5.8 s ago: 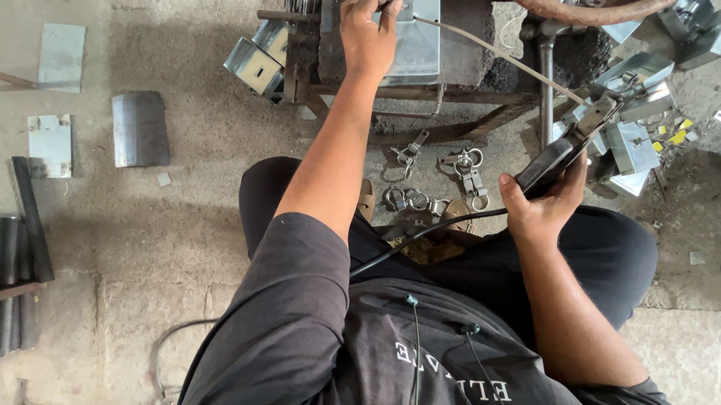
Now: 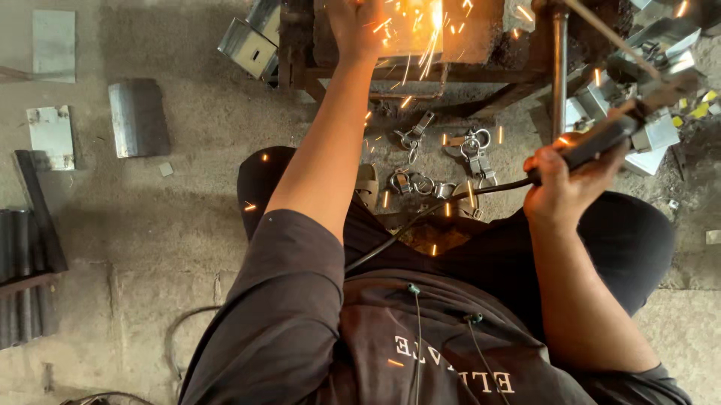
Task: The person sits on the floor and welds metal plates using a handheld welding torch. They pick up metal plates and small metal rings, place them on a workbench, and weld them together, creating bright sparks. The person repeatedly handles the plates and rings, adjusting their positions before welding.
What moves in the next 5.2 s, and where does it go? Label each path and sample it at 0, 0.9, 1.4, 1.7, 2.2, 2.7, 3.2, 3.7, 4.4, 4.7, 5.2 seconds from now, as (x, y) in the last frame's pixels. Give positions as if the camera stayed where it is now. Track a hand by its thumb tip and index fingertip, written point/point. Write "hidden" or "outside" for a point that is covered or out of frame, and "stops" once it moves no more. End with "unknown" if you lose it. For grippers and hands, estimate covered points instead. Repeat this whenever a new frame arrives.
black welding electrode holder: (603, 135) (667, 153) (673, 153) (665, 150) (610, 138) (598, 138) (605, 129) (604, 133) (546, 213) (430, 214) (415, 198)
shallow metal box with ring: hidden outside (426, 6) (438, 41) (434, 40) (427, 42) (428, 38) (430, 36) (429, 20) stops
right hand: (547, 150)/(610, 115) (652, 164)/(655, 130) (661, 163)/(679, 131) (640, 153)/(675, 123) (570, 156)/(620, 126) (564, 150)/(605, 120) (568, 148)/(604, 117) (569, 150)/(608, 117) (525, 225)/(575, 193) (425, 226)/(436, 196) (416, 213)/(422, 182)

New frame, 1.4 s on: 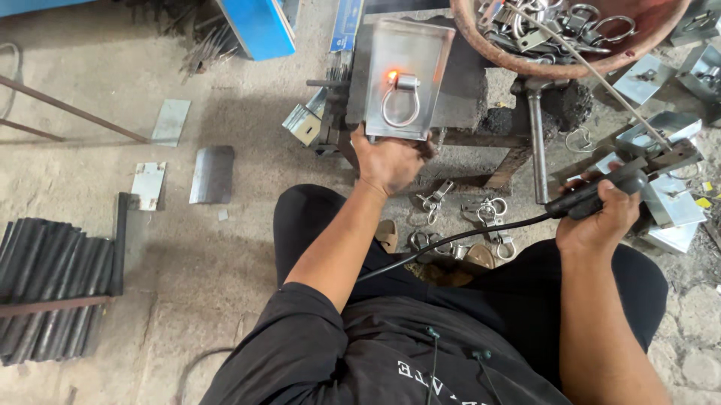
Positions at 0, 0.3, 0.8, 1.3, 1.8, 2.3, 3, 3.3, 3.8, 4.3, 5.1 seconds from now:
black welding electrode holder: (614, 183) (605, 180) (561, 173) (554, 175) (557, 167) (558, 170) (484, 204) (400, 208) (392, 198) stops
shallow metal box with ring: (406, 79) (421, 105) (422, 106) (418, 109) (420, 107) (421, 106) (411, 89) stops
left hand: (361, 121)/(412, 115) (390, 135)/(375, 77) (376, 143)/(377, 87) (374, 143)/(377, 86) (374, 143)/(375, 86) (376, 142)/(378, 86) (442, 224)/(446, 195) (450, 225)/(456, 201) (458, 222)/(466, 198) (460, 221)/(470, 198) (460, 220)/(472, 199)
right hand: (605, 190)/(616, 166) (584, 182)/(611, 161) (530, 187)/(570, 165) (526, 184)/(559, 162) (528, 181)/(557, 159) (530, 183)/(560, 159) (471, 215)/(502, 187) (399, 221)/(402, 190) (394, 214)/(394, 182) stops

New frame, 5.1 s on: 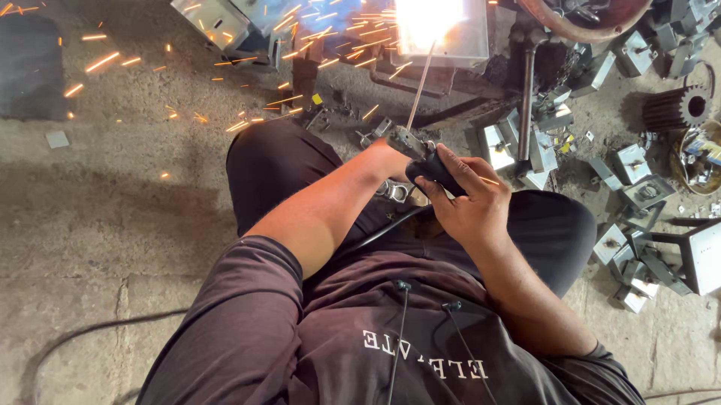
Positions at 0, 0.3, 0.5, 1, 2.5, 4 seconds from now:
black welding electrode holder: (428, 164) (430, 150) (519, 148) (609, 266) hidden hidden
shallow slotted metal box: (212, 20) (212, 20) (212, 20) (212, 20) (212, 20) (251, 88)
left hand: (413, 179)/(422, 158) (411, 178)/(422, 156) (410, 171)/(423, 142) (393, 78)/outside (361, 151)/(361, 125) (245, 109)/(243, 95)
right hand: (421, 180)/(440, 145) (429, 166)/(455, 135) (516, 151)/(539, 129) (639, 270)/(618, 261) (619, 246)/(608, 262) (412, 133)/(430, 104)

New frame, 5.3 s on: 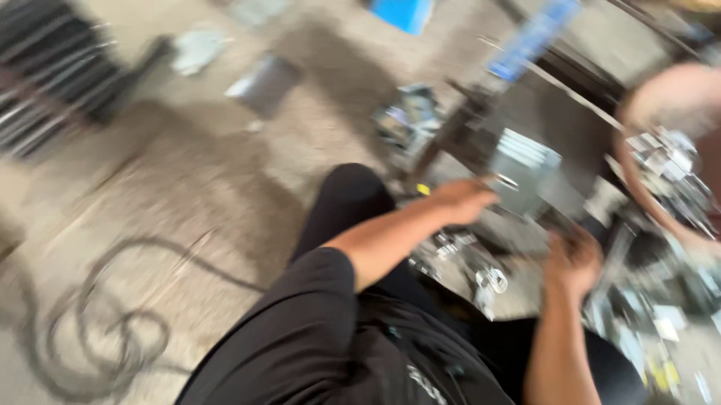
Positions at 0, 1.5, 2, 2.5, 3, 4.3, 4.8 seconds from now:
shallow slotted metal box: (520, 171) (537, 189) (537, 189) (537, 189) (537, 189) (543, 184) (546, 180)
metal ring with tab: hidden (679, 170) (593, 254) (557, 182) (550, 161) (548, 170) (549, 166)
metal-handled hammer: (641, 270) (641, 270) (641, 270) (641, 270) (626, 248) (638, 249) (557, 239)
left hand: (476, 204)/(494, 201) (666, 206)/(663, 169) (610, 246)/(602, 238) (570, 173)/(563, 175) (570, 148)/(564, 146) (565, 162)/(565, 152) (555, 153)/(555, 144)
right hand: (556, 237)/(572, 228) (555, 254)/(566, 242) (577, 283)/(583, 282) (590, 270)/(619, 264) (597, 283)/(618, 277) (588, 287)/(592, 288) (551, 279)/(560, 281)

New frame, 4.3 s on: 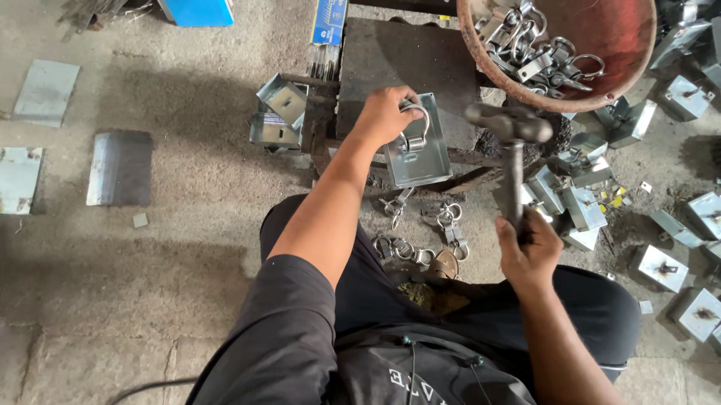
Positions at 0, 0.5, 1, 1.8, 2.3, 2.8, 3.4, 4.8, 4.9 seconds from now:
black welding electrode holder: hidden hidden hidden hidden hidden hidden (589, 203) (492, 204) (491, 205)
shallow slotted metal box: (416, 143) (417, 136) (440, 121) (422, 107) (427, 101) (430, 101) (380, 109) (397, 102) (397, 102)
metal ring with tab: (413, 126) (413, 120) (429, 115) (424, 86) (427, 83) (428, 89) (375, 95) hidden hidden
metal-handled hammer: (513, 174) (454, 187) (524, 155) (531, 161) (498, 164) stops
left hand: (421, 111)/(416, 101) (410, 105)/(405, 97) (419, 117)/(422, 105) (420, 99)/(427, 87) (430, 86)/(420, 75) (425, 83)/(425, 80) (375, 91)/(376, 90) (391, 85)/(388, 78) (391, 86)/(388, 80)
right hand: (501, 220)/(506, 216) (476, 217)/(485, 212) (537, 201)/(544, 191) (543, 181)/(565, 167) (550, 183)/(569, 171) (543, 180)/(559, 171) (592, 194)/(588, 186) (459, 214)/(487, 201) (458, 215)/(487, 202)

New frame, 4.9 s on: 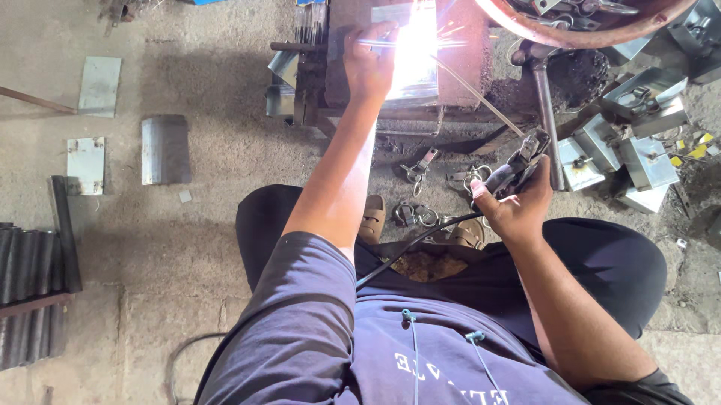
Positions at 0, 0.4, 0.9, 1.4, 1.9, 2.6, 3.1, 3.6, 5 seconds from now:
black welding electrode holder: (516, 169) (516, 170) (515, 170) (527, 169) (516, 167) (564, 152) (580, 170) (601, 166) (543, 176)
shallow slotted metal box: (406, 54) (406, 58) (406, 57) (406, 60) (407, 63) (403, 58) (393, 49) (397, 58) (410, 80)
metal ring with tab: hidden hidden hidden hidden hidden (401, 44) (387, 74) (394, 83) (410, 78)
left hand: (396, 35)/(392, 28) (397, 36)/(392, 30) (396, 37)/(394, 29) (392, 34)/(388, 29) (394, 39)/(387, 35) (422, 86)/(360, 70) (361, 94)/(383, 83) (350, 113)/(407, 103) (362, 128)/(358, 48)
right hand: (475, 183)/(511, 165) (475, 182)/(511, 163) (472, 183)/(509, 165) (487, 175)/(527, 161) (474, 178)/(514, 152) (518, 159)/(558, 143) (562, 162)/(615, 139) (584, 164)/(620, 143) (541, 165)/(541, 165)

